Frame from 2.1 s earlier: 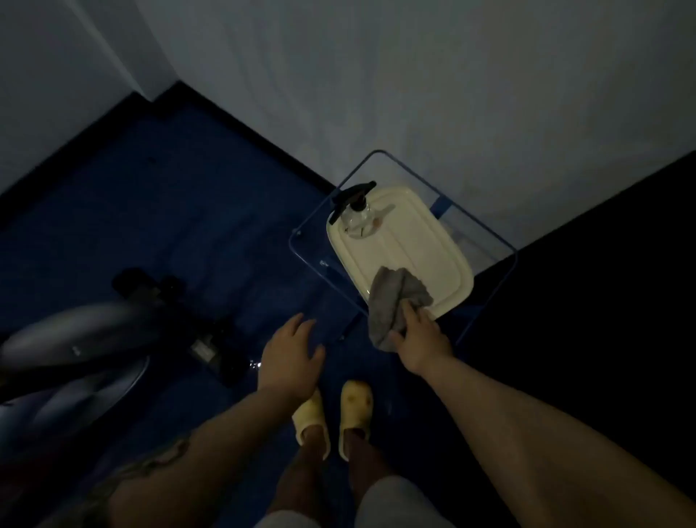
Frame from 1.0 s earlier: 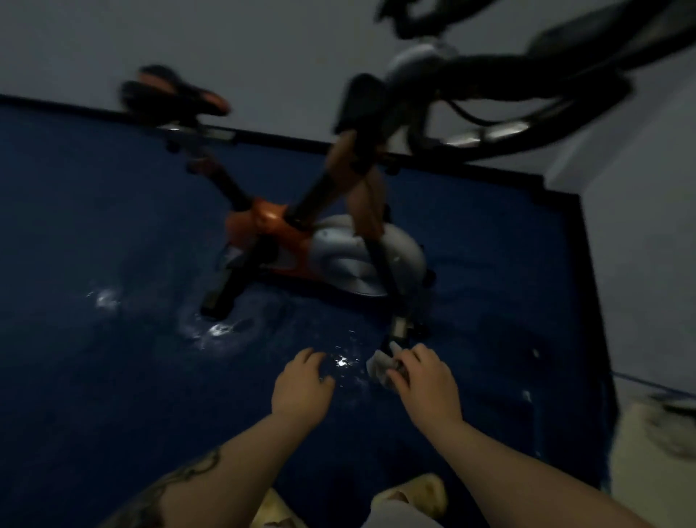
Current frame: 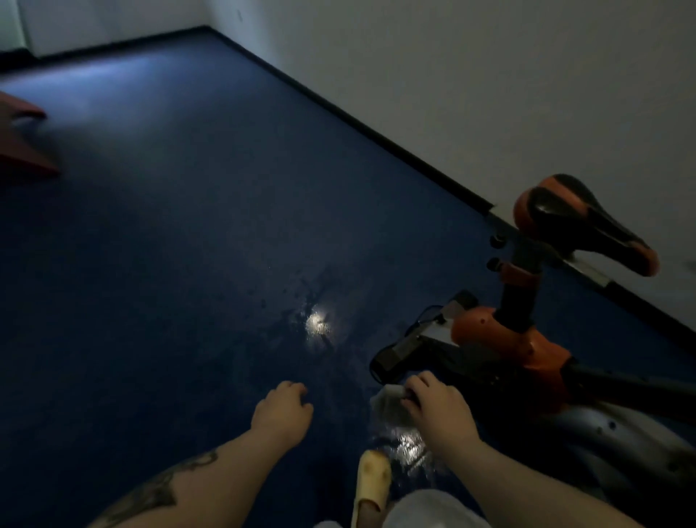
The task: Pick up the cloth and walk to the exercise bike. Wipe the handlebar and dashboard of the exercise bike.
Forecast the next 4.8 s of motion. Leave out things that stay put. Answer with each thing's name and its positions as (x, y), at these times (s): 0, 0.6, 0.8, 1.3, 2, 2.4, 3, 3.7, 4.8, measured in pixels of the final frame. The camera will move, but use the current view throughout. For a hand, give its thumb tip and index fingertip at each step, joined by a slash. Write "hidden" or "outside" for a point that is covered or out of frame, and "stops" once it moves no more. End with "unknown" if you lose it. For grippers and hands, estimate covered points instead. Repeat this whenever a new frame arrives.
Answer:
gray cleaning cloth: (391, 405) (354, 252) (350, 214) (383, 175) (454, 142) (493, 150) (599, 170) outside outside
left hand: (308, 399)/(305, 385) (298, 246)/(299, 249) (300, 216)/(303, 221) (351, 173)/(351, 180) (425, 123)/(422, 130) (482, 133)/(481, 141) (589, 158)/(586, 157) outside outside
right hand: (403, 397)/(406, 395) (364, 246)/(367, 246) (359, 210)/(361, 211) (391, 173)/(393, 174) (462, 141)/(464, 144) (502, 150)/(503, 153) (608, 171)/(607, 175) outside outside

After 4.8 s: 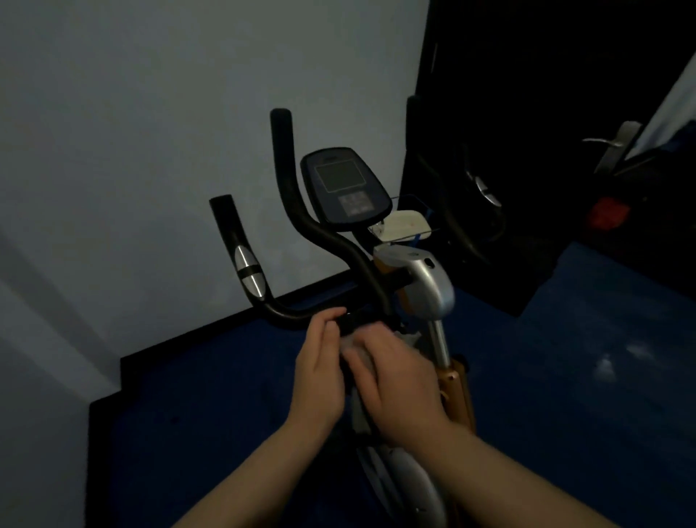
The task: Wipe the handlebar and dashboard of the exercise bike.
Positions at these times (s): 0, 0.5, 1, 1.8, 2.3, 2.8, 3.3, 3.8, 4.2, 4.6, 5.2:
gray cleaning cloth: (361, 346) (384, 289) (383, 304) (383, 326) (352, 332) (388, 384) (363, 278) (341, 242) (319, 230) (291, 213) (315, 228)
left hand: (330, 320)/(351, 312) (344, 307)/(352, 312) (335, 304)/(352, 309) (325, 308)/(346, 308) (298, 329)/(332, 324) (321, 322)/(340, 316) (339, 281)/(343, 280) (340, 261)/(336, 283) (330, 250)/(334, 266) (255, 204)/(253, 190) (252, 205)/(249, 198)
right hand: (347, 348)/(346, 348) (369, 285)/(371, 283) (361, 290)/(364, 304) (383, 317)/(376, 309) (327, 343)/(321, 326) (375, 355)/(365, 352) (358, 283)/(351, 271) (335, 241)/(332, 234) (313, 225)/(316, 219) (289, 205)/(291, 203) (312, 230)/(313, 226)

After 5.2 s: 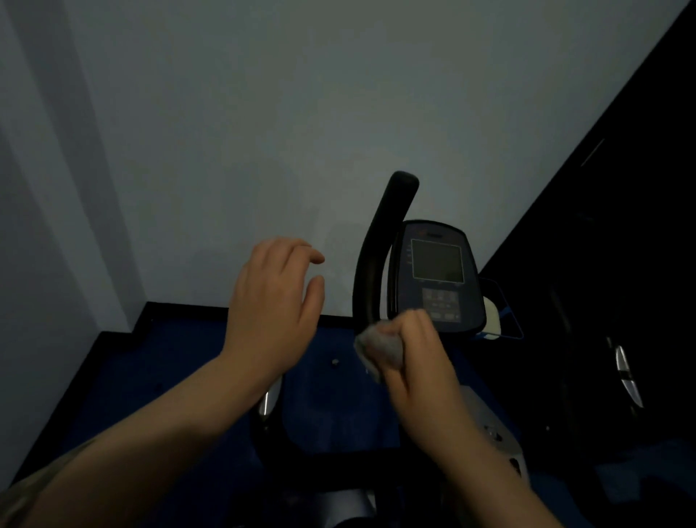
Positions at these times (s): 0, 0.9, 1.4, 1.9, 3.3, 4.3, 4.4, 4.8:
gray cleaning cloth: (378, 348) (391, 263) (417, 188) (378, 205) (371, 282) (379, 293) (374, 304) (385, 334)
right hand: (372, 345)/(377, 350) (383, 260)/(388, 255) (403, 169)/(407, 155) (372, 206)/(373, 194) (370, 283)/(360, 278) (364, 295)/(375, 278) (348, 313)/(355, 305) (363, 322)/(376, 324)

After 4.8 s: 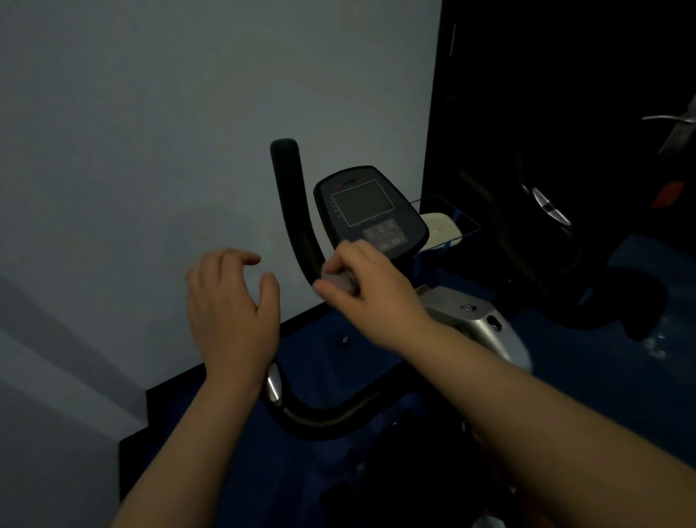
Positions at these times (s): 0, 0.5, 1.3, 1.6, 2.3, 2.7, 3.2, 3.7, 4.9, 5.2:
gray cleaning cloth: (340, 282) (394, 311) (448, 349) (435, 336) (360, 396) (331, 411) (318, 430) (243, 332) (220, 260) (245, 337)
left hand: (263, 272)/(256, 261) (262, 275)/(255, 261) (406, 337)/(405, 296) (406, 336)/(402, 296) (264, 371)/(246, 333) (259, 389)/(247, 342) (203, 325)/(201, 284) (199, 291)/(216, 258) (166, 282)/(199, 248) (179, 289)/(214, 260)
right hand: (317, 283)/(329, 278) (380, 325)/(389, 326) (437, 357)/(425, 342) (427, 333)/(414, 325) (376, 404)/(331, 368) (325, 436)/(329, 396) (266, 401)/(275, 393) (218, 315)/(244, 306) (209, 261)/(217, 255) (250, 327)/(259, 324)

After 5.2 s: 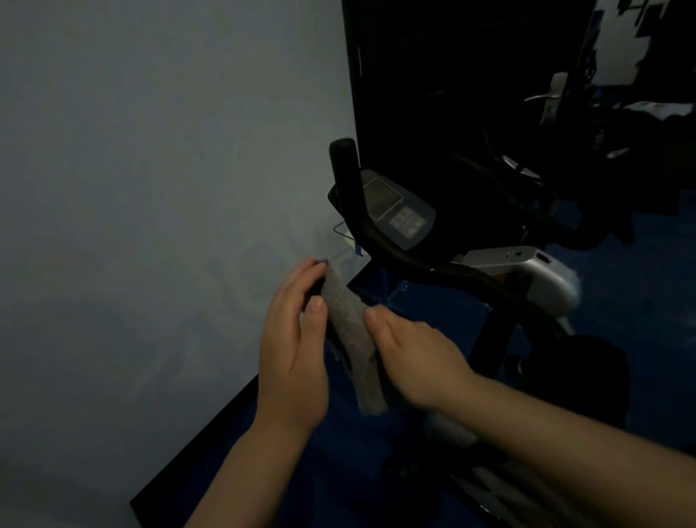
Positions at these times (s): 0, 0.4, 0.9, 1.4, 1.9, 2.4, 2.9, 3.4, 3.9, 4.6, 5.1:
gray cleaning cloth: (355, 337) (412, 362) (441, 357) (449, 360) (466, 344) (462, 360) (463, 355) (465, 342) (419, 388) (335, 284) (349, 312)
left hand: (315, 294)/(325, 262) (392, 297)/(397, 288) (405, 307)/(398, 326) (401, 306)/(398, 327) (391, 323)/(399, 318) (387, 299)/(369, 326) (390, 303)/(373, 326) (388, 299)/(374, 323) (344, 285)/(357, 273) (307, 292)/(318, 256) (305, 295)/(303, 257)
right hand: (361, 324)/(360, 322) (418, 383)/(422, 365) (467, 326)/(530, 314) (481, 337)/(493, 339) (482, 324)/(485, 326) (450, 358)/(485, 351) (478, 339)/(490, 345) (489, 314)/(496, 329) (429, 378)/(434, 379) (319, 314)/(335, 305) (361, 345)/(379, 327)

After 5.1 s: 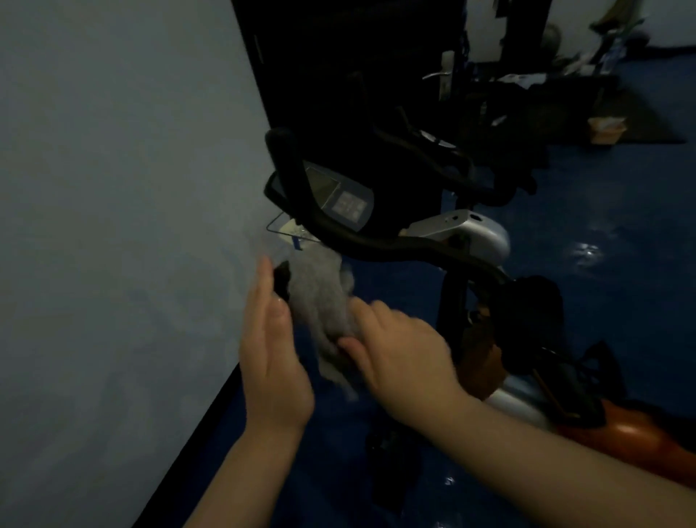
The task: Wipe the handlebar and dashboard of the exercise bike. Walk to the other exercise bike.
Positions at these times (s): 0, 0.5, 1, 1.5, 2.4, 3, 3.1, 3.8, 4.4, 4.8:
gray cleaning cloth: (323, 305) (417, 356) outside outside outside outside outside outside outside outside
left hand: (280, 297)/(265, 258) (387, 330)/(379, 284) outside/(610, 513) outside outside outside outside outside outside outside
right hand: (343, 334)/(354, 313) (434, 367)/(434, 331) outside outside outside outside outside outside outside outside

